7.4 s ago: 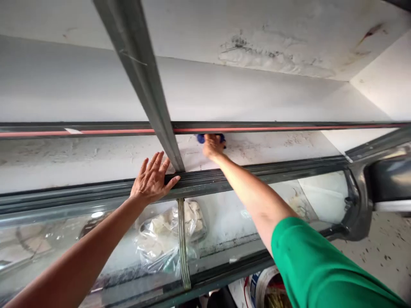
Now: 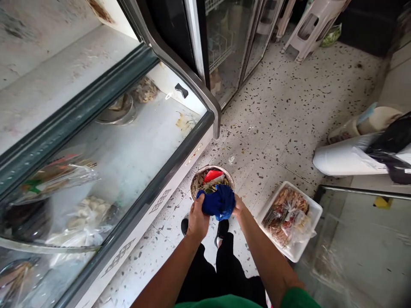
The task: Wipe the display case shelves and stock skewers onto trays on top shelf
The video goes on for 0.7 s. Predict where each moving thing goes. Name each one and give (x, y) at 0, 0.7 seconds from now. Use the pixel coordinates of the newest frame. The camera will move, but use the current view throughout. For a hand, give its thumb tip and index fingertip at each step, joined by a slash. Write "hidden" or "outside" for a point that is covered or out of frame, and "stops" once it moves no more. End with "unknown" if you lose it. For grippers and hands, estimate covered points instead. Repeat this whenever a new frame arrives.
blue cleaning cloth: (217, 202) (210, 198)
left hand: (202, 195)/(206, 195) (199, 198)/(198, 209)

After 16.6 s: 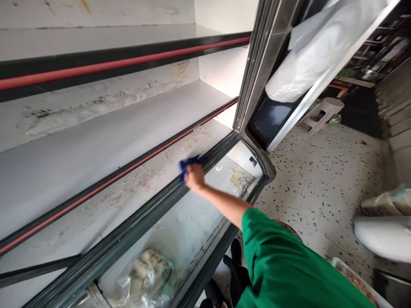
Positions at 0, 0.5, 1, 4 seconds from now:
blue cleaning cloth: hidden (226, 162) (247, 193) (203, 222)
curved sliding glass lid: (186, 227) (186, 227) (186, 227) (147, 261)

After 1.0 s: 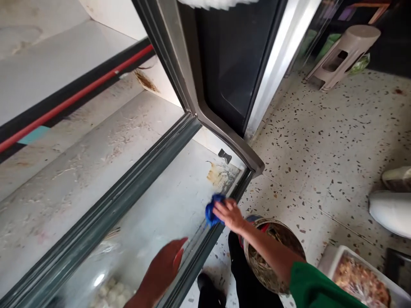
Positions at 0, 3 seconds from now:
blue cleaning cloth: (215, 210) (169, 244)
curved sliding glass lid: (151, 222) (125, 242)
left hand: (182, 250)/(187, 239) (165, 261)/(169, 261)
right hand: (221, 210)/(213, 206) (175, 253)/(175, 252)

